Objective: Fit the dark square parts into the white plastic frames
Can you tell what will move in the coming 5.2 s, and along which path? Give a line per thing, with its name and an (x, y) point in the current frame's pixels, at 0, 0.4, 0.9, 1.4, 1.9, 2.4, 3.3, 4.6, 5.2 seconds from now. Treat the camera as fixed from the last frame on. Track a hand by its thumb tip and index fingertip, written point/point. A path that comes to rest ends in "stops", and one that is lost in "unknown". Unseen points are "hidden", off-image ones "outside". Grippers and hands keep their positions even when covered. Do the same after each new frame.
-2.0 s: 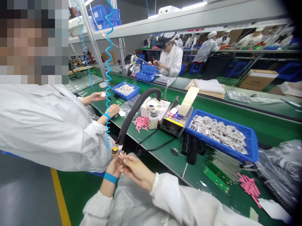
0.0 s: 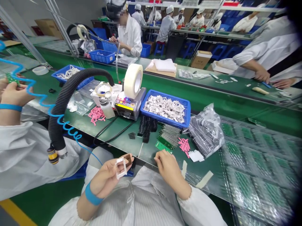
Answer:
white plastic frame: (121, 168) (129, 177) (116, 186) (126, 199) (132, 192) (124, 169) (133, 185) (140, 168) (130, 178)
dark square glass panel: (127, 160) (129, 165) (133, 174) (136, 175) (138, 173) (132, 161) (132, 182) (140, 168) (130, 178)
flat white backlight plate: hidden hidden hidden hidden hidden hidden hidden (182, 152) (138, 165)
left hand: (117, 166)/(128, 160) (127, 175)/(138, 172) (113, 179)/(129, 180) (121, 213)/(140, 194) (129, 206)/(144, 187) (120, 165)/(132, 163) (134, 169)/(138, 180) (133, 168)/(144, 160) (124, 178)/(139, 173)
right hand: (157, 156)/(157, 163) (135, 174)/(132, 162) (138, 186)/(136, 167) (144, 165)/(142, 171) (143, 163)/(142, 169) (155, 158)/(156, 164) (143, 171)/(130, 175) (181, 151)/(179, 146) (142, 158)/(137, 151)

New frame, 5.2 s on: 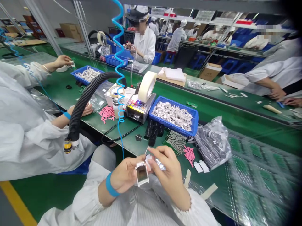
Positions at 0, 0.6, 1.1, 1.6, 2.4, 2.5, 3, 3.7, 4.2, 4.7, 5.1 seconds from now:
white plastic frame: (142, 174) (136, 159) (142, 171) (145, 159) (146, 161) (146, 162) (144, 161) (143, 165) (142, 165) (138, 159) (138, 163)
dark square glass panel: (142, 173) (136, 159) (142, 171) (145, 159) hidden hidden hidden hidden hidden hidden hidden
flat white backlight plate: (149, 163) (142, 153) (154, 167) (157, 160) (146, 160) (146, 161) (144, 160) (142, 163) (141, 163) (138, 158) hidden
small pink rubber strip: hidden hidden hidden hidden hidden hidden hidden (151, 167) (145, 171) (142, 163) hidden
left hand: (138, 172)/(150, 171) (132, 158)/(141, 152) (137, 167)/(151, 166) (142, 164)/(146, 152) (144, 158)/(148, 156) (144, 158)/(149, 156) (140, 157)/(147, 156) (139, 161)/(147, 158) (139, 163)/(147, 158) (135, 159)/(139, 152) (132, 166)/(141, 157)
right hand: (152, 158)/(147, 151) (161, 159)/(158, 163) (159, 169)/(148, 160) (158, 165)/(154, 152) (170, 162)/(167, 154) (187, 155)/(185, 155) (194, 153)/(193, 156) (157, 163)/(155, 168) (150, 164)/(148, 169) (141, 173)/(144, 157) (139, 164)/(137, 160)

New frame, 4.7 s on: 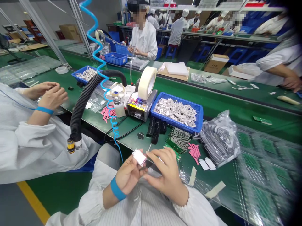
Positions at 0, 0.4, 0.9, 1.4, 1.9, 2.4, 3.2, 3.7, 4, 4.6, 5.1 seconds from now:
white plastic frame: (140, 158) (140, 162) (111, 153) (85, 150) (108, 150) (130, 153) (132, 153) (143, 168) (140, 160) (146, 164) hidden
dark square glass panel: hidden hidden hidden (85, 150) (108, 150) (130, 153) hidden hidden hidden hidden hidden
flat white backlight plate: (139, 157) hidden hidden hidden hidden hidden hidden (143, 168) (140, 160) (146, 163) hidden
small pink rubber strip: (143, 162) hidden hidden hidden hidden hidden hidden hidden (140, 166) (145, 171) hidden
green circuit board: (173, 152) (173, 152) (173, 152) (173, 152) (173, 152) (173, 152) (173, 152) (173, 152) (173, 152) (177, 150) (146, 169)
left hand: (136, 158)/(141, 151) (134, 165)/(142, 156) (108, 154)/(108, 150) (81, 152)/(83, 145) (105, 151)/(108, 146) (128, 154)/(130, 145) (129, 149)/(131, 146) (141, 169)/(149, 162) (139, 157)/(144, 152) (145, 159)/(149, 158) (139, 162)/(148, 170)
right hand: (143, 172)/(145, 156) (141, 163)/(138, 159) (130, 132)/(131, 129) (140, 112)/(138, 113) (118, 146)/(123, 148) (134, 150)/(135, 155) (123, 166)/(123, 146) (147, 174)/(142, 173) (168, 159)/(168, 154) (188, 157)/(182, 156) (152, 153)/(149, 155)

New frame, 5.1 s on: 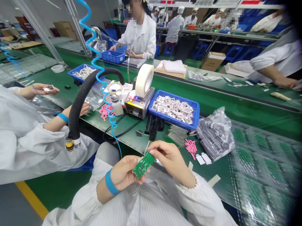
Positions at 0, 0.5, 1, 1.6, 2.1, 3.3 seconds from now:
green circuit board: (144, 164) (136, 166) (142, 162) (199, 94) hidden hidden
left hand: (137, 158)/(146, 165) (132, 158)/(139, 168) (139, 161)/(147, 161) (143, 148)/(145, 145) (136, 149)/(138, 148) (137, 168)/(141, 167)
right hand: (149, 149)/(147, 151) (141, 150)/(139, 152) (144, 147)/(140, 141) (199, 103)/(201, 101) unknown

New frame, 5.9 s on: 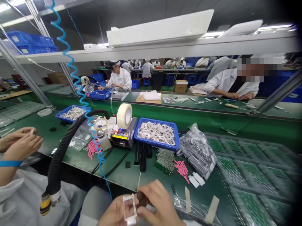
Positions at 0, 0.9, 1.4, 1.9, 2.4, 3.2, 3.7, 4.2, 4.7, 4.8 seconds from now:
white plastic frame: (130, 209) (129, 225) (133, 217) (130, 205) (118, 214) outside (129, 220) (118, 209) (119, 209) (123, 204)
dark square glass panel: (143, 199) (136, 198) (138, 197) (136, 189) (132, 201) (133, 201) (134, 197) (131, 196) (133, 198) (139, 192)
left hand: (127, 204)/(136, 199) outside/(140, 219) (130, 219)/(142, 210) (127, 205)/(138, 199) (110, 213)/(128, 211) outside/(137, 223) outside/(138, 214) (113, 206)/(126, 201) (115, 206)/(130, 203) (119, 203)/(133, 197)
right hand: (137, 212)/(136, 190) (144, 190)/(143, 196) (143, 194)/(144, 202) (147, 196)/(143, 184) (135, 216)/(133, 193) (138, 193)/(138, 198) (140, 195)/(140, 203) (151, 187)/(152, 187) (138, 203)/(137, 189) (140, 199)/(139, 186)

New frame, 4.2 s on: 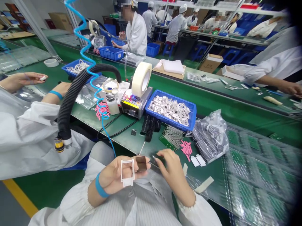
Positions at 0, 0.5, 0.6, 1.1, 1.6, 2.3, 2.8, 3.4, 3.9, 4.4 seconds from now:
white plastic frame: (127, 172) (129, 173) (132, 169) (138, 168) (143, 163) (144, 168) (142, 177) (132, 162) (136, 171) (141, 175)
dark square glass panel: (141, 164) (142, 166) (149, 162) (138, 167) (143, 162) (143, 167) (143, 176) (132, 161) (136, 170) (141, 174)
flat white backlight plate: (195, 161) (195, 161) (195, 161) (195, 161) (195, 163) (195, 166) (154, 167) (140, 154) (149, 166) (155, 168)
left hand: (122, 168)/(135, 166) (124, 170)/(140, 170) (128, 168)/(142, 164) (135, 168)/(147, 164) (140, 162)/(147, 155) (140, 166)/(148, 161) (138, 176)/(151, 172) (127, 162)/(138, 155) (131, 169)/(145, 165) (136, 170)/(150, 174)
right hand: (156, 158)/(157, 157) (147, 170)/(147, 158) (150, 168)/(150, 157) (144, 169)/(141, 160) (184, 159)/(183, 149) (195, 161)/(198, 164) (152, 159)/(151, 157) (152, 156)/(148, 158) (156, 166)/(147, 153) (164, 175)/(151, 160)

